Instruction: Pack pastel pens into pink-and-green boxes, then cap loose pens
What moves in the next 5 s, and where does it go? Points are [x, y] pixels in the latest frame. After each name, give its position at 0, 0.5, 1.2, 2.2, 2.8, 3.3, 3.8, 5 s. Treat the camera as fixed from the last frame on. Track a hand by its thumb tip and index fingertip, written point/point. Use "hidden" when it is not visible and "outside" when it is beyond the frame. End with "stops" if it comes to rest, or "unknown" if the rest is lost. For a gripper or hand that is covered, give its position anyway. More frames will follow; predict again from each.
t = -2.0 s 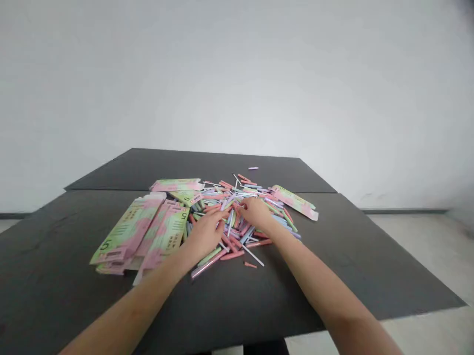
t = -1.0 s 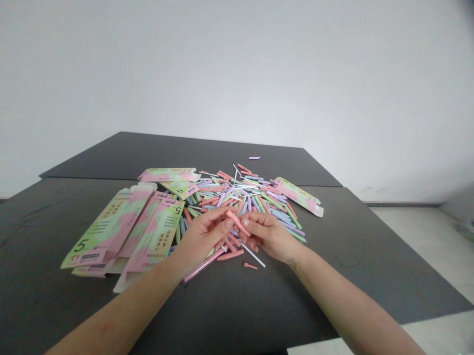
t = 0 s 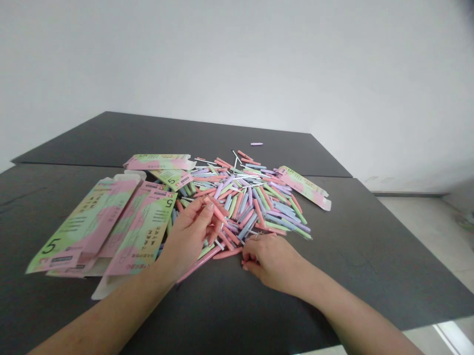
pink pen barrel: [218, 210] [217, 206] [215, 199] [231, 187] [239, 188] [240, 194] [240, 194] [221, 199]
small pink pen tip piece: [245, 265] [252, 240] hidden [251, 191] [248, 194] [282, 140] hidden hidden
clear pen cap: hidden hidden hidden hidden [327, 292] [327, 292] [327, 292] [240, 177]
left hand: [216, 204]/[222, 209] [219, 206]/[225, 208] [215, 193]/[218, 200] [235, 192]/[240, 188] [242, 189]/[244, 190] [234, 186]/[231, 190] [234, 185]/[229, 194] [233, 179]/[233, 183]
right hand: [248, 266]/[248, 265] [251, 229]/[253, 232] [266, 207]/[263, 213] [258, 201]/[258, 210] [248, 198]/[244, 204] [285, 135]/[276, 146] [308, 308]/[294, 279] [243, 179]/[245, 192]

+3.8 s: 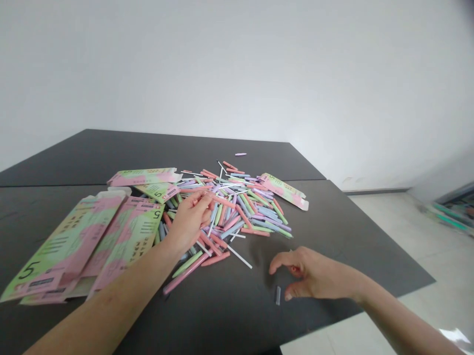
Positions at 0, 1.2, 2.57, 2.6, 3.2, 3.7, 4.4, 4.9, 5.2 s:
pink pen barrel: [223, 201] [205, 207] [205, 199] [205, 199] [205, 198] [202, 198] [209, 209] [203, 195] [203, 193]
clear pen cap: [278, 295] [218, 189] hidden hidden hidden hidden hidden hidden hidden
left hand: [217, 194]/[213, 203] [214, 188]/[215, 192] [224, 201]/[226, 197] [224, 201]/[226, 197] [225, 199]/[227, 197] [225, 199]/[224, 196] [210, 182]/[216, 195] [195, 172]/[204, 183] [191, 171]/[201, 183]
right hand: [288, 299]/[276, 275] [222, 188]/[225, 199] [232, 187]/[223, 189] [232, 187]/[222, 190] [226, 194]/[210, 186] [225, 194]/[223, 193] [230, 186]/[227, 190] [229, 189]/[223, 193] [228, 186]/[225, 188]

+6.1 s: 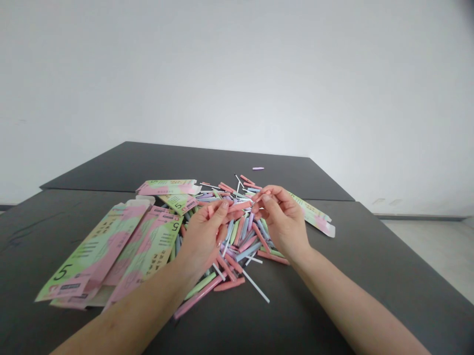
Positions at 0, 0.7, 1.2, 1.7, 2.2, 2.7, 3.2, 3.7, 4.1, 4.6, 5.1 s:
pink pen barrel: [238, 206] [236, 206] [228, 202] [228, 203] [229, 203] [230, 203] [231, 205] [234, 206] [232, 203] [225, 198] [222, 199]
small pink pen tip piece: [258, 198] [254, 196] [240, 198] hidden hidden hidden hidden hidden hidden hidden hidden
left hand: [234, 204]/[235, 206] [239, 209]/[240, 201] [228, 205]/[233, 199] [227, 206]/[231, 201] [231, 208]/[234, 202] [234, 208]/[237, 201] [228, 205]/[231, 203] [226, 202]/[231, 202] [232, 208]/[236, 210] [228, 204]/[228, 212] [225, 203]/[223, 213]
right hand: [264, 196]/[262, 195] [255, 199]/[254, 197] [239, 198]/[237, 195] [239, 200]/[233, 198] [240, 200]/[232, 197] [240, 201]/[234, 196] [241, 199]/[236, 193] [246, 192]/[241, 191] [243, 195]/[236, 196] [240, 215]/[241, 217] [249, 203]/[248, 207]

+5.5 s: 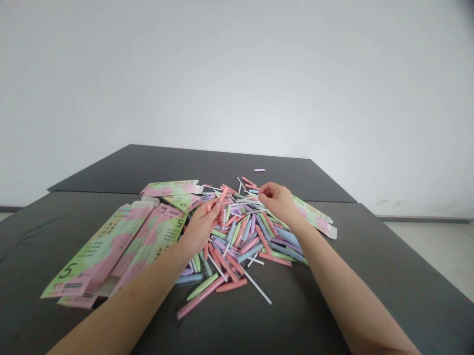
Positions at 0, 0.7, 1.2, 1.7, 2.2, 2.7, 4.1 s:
pink pen barrel: [221, 198] [214, 194] [205, 195] [201, 194] [210, 198] [212, 199] hidden
white pen refill: [249, 201] [244, 196] [231, 209] [223, 212] [227, 216] [236, 216] hidden
left hand: [226, 204]/[224, 212] [223, 200]/[224, 202] [221, 199]/[214, 208] [216, 198]/[207, 208] [224, 203]/[213, 214] [224, 205]/[223, 207] [208, 212]/[216, 213]
right hand: [262, 197]/[259, 197] [256, 198]/[254, 196] [244, 215]/[241, 216] [252, 229]/[241, 227] [236, 228]/[228, 227] [246, 228]/[244, 233] [216, 202]/[208, 200]

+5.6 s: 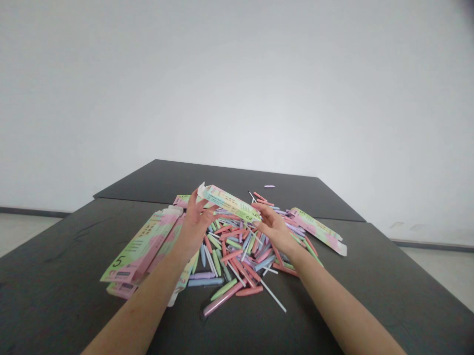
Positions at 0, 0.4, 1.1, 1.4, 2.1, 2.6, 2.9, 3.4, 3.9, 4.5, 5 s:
pink-and-green pen box: [230, 203] [221, 212] [218, 213] [219, 215] [223, 214] [220, 217] [218, 217] [219, 219] [219, 217] [218, 215] [224, 210]
left hand: [213, 209]/[204, 189] [227, 224]/[229, 204] [217, 210]/[223, 204] [221, 211]/[228, 210] [234, 229]/[234, 201] [229, 233]/[229, 200] [223, 232]/[225, 204] [228, 234]/[229, 205] [227, 231]/[227, 204] [216, 220]/[220, 202] [229, 221]/[236, 216]
right hand: [254, 222]/[252, 207] [245, 237]/[248, 209] [252, 229]/[245, 214] [251, 233]/[244, 216] [256, 214]/[249, 221] [257, 218]/[247, 228] [258, 219]/[253, 236] [259, 217]/[253, 230] [260, 220]/[243, 211] [252, 235]/[253, 208] [252, 233]/[262, 214]

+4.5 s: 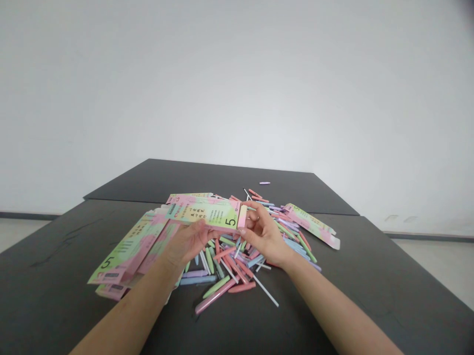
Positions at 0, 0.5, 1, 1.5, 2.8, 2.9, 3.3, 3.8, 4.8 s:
pink-and-green pen box: [207, 213] [214, 208] [214, 222] [215, 225] [219, 224] [220, 224] [216, 222] [221, 209] [246, 174]
left hand: [206, 218]/[211, 200] [219, 219]/[227, 214] [230, 241]/[227, 205] [226, 239]/[228, 212] [226, 234]/[227, 212] [225, 234]/[227, 212] [218, 231]/[228, 212] [207, 207]/[208, 199] [217, 223]/[215, 212]
right hand: [241, 233]/[243, 205] [242, 230]/[253, 211] [245, 237]/[249, 215] [245, 231]/[243, 216] [238, 235]/[242, 205] [237, 235]/[241, 205] [237, 227]/[236, 217] [252, 225]/[245, 215] [258, 174]/[258, 175]

